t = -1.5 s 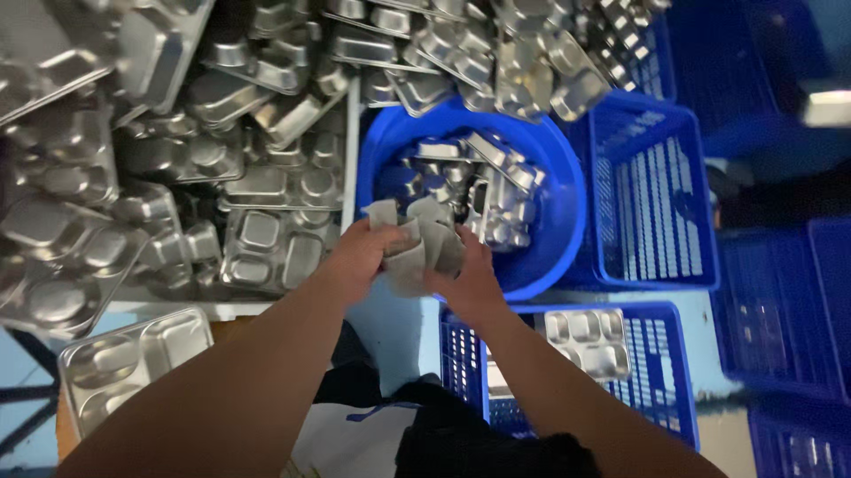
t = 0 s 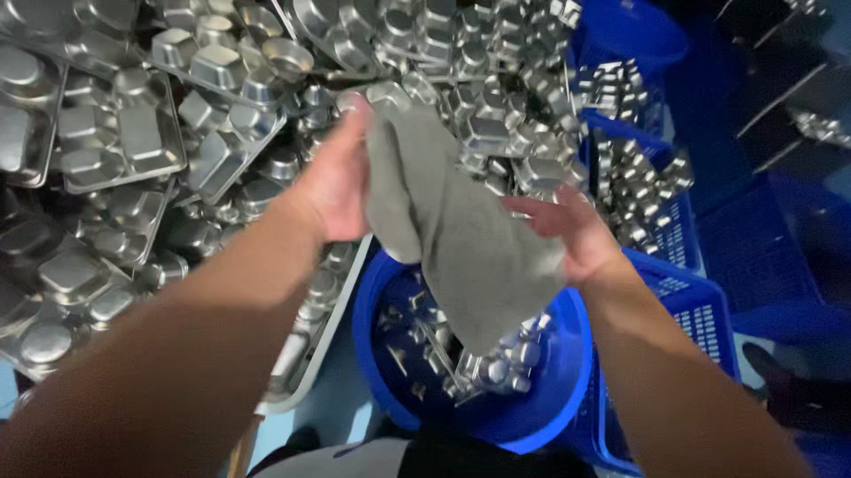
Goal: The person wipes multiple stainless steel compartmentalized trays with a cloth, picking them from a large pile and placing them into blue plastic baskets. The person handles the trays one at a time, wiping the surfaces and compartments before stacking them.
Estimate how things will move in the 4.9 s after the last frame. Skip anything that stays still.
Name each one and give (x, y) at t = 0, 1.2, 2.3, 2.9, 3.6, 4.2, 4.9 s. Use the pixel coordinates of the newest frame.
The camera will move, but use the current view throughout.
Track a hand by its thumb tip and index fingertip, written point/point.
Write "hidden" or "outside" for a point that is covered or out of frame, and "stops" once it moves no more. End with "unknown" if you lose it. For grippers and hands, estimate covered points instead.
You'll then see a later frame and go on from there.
grey wiping cloth: (459, 232) (441, 268) (462, 342) (495, 420) (523, 387) (497, 240) (319, 272)
steel compartment tray: hidden hidden hidden (463, 336) (458, 297) (442, 257) (354, 357)
left hand: (369, 108)/(433, 136) (325, 204)/(361, 207) (440, 337)/(433, 343) (459, 350)/(460, 355) (458, 306)/(456, 297) (470, 210)/(439, 176) (296, 216)/(384, 211)
right hand: (550, 183)/(491, 205) (537, 260)/(514, 259) (482, 331)/(474, 341) (523, 419)/(503, 419) (533, 387)/(525, 391) (559, 196)/(476, 207) (311, 296)/(325, 221)

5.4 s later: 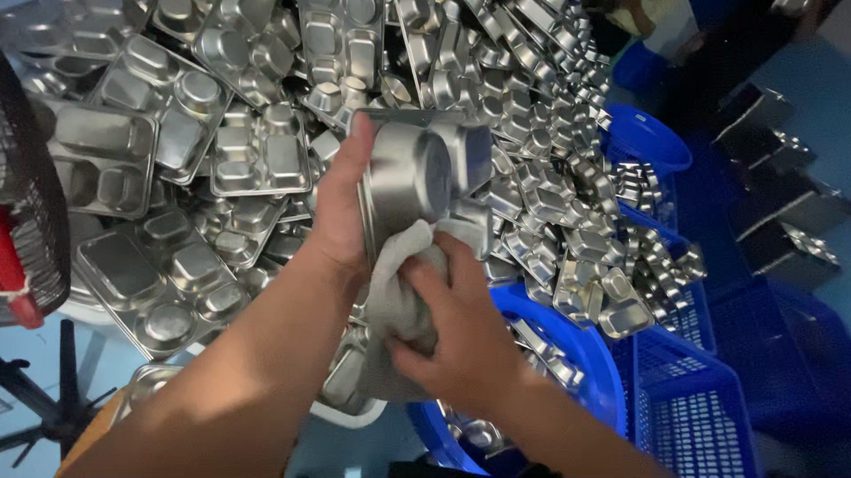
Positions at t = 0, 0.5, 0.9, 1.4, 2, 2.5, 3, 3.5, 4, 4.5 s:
grey wiping cloth: (399, 305) (471, 225) (471, 267) (402, 192) (541, 222) (528, 253) (528, 259) (504, 208) (541, 310) (395, 356)
steel compartment tray: (423, 199) (404, 206) (404, 206) (419, 268) (380, 208) (391, 206) (395, 226) (421, 292) (415, 259) (414, 205)
left hand: (360, 120)/(423, 146) (295, 120)/(386, 121) (309, 134)/(377, 124) (339, 142)/(431, 146) (277, 117)/(359, 114) (265, 141)/(352, 118) (306, 166)/(392, 152) (431, 281)/(476, 219) (308, 185)/(385, 171) (377, 146)/(412, 139)
right hand: (397, 339)/(415, 257) (479, 304)/(482, 222) (446, 281)/(471, 230) (387, 246)/(396, 160) (524, 224)/(516, 212) (566, 204)/(523, 207) (585, 210)/(549, 212) (528, 172)/(503, 162) (538, 228)/(515, 245) (509, 241)/(474, 242)

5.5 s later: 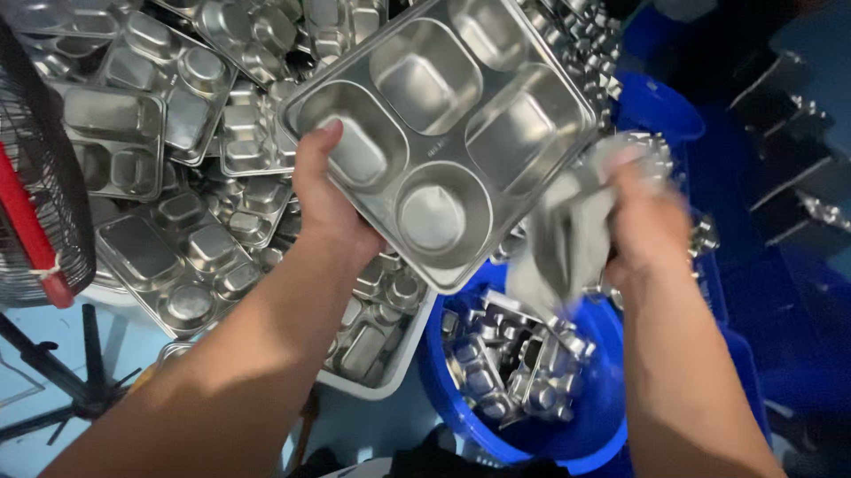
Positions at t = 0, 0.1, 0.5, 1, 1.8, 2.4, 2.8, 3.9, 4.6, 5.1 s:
grey wiping cloth: (572, 232) (605, 171) (557, 183) (540, 172) (599, 212) (533, 248) (541, 273) (601, 161) (541, 193) (531, 249)
steel compartment tray: (439, 139) (455, 146) (459, 174) (419, 168) (528, 220) (566, 214) (559, 247) (615, 172) (571, 122) (482, 199)
left hand: (334, 125)/(385, 113) (355, 129)/(401, 117) (372, 156)/(417, 144) (325, 159)/(371, 146) (426, 179)/(465, 188) (497, 179)/(506, 185) (491, 203)/(505, 215) (516, 113)/(545, 138) (470, 115)/(487, 105) (397, 172)/(440, 162)
right hand: (624, 164)/(608, 175) (641, 113)/(665, 110) (495, 173)/(496, 172) (573, 151)/(593, 122) (590, 149)/(574, 135) (529, 187)/(535, 211) (521, 217)/(520, 222) (598, 185)/(590, 164) (586, 191)/(560, 178) (540, 235)/(539, 232)

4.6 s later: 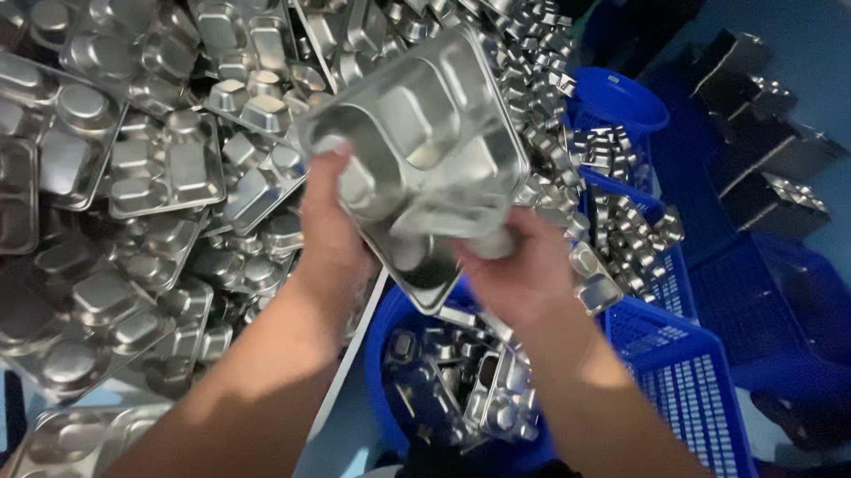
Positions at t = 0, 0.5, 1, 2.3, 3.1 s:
grey wiping cloth: (459, 212) (446, 279) (492, 294) outside outside
steel compartment tray: (415, 162) (300, 272) (347, 283) outside outside
left hand: (339, 140)/(373, 122) (256, 214)/(323, 193) (320, 230)/(368, 220) outside (475, 403)/(460, 426)
right hand: (504, 209)/(480, 193) (451, 265)/(457, 257) (483, 321)/(512, 295) outside (477, 472)/(477, 461)

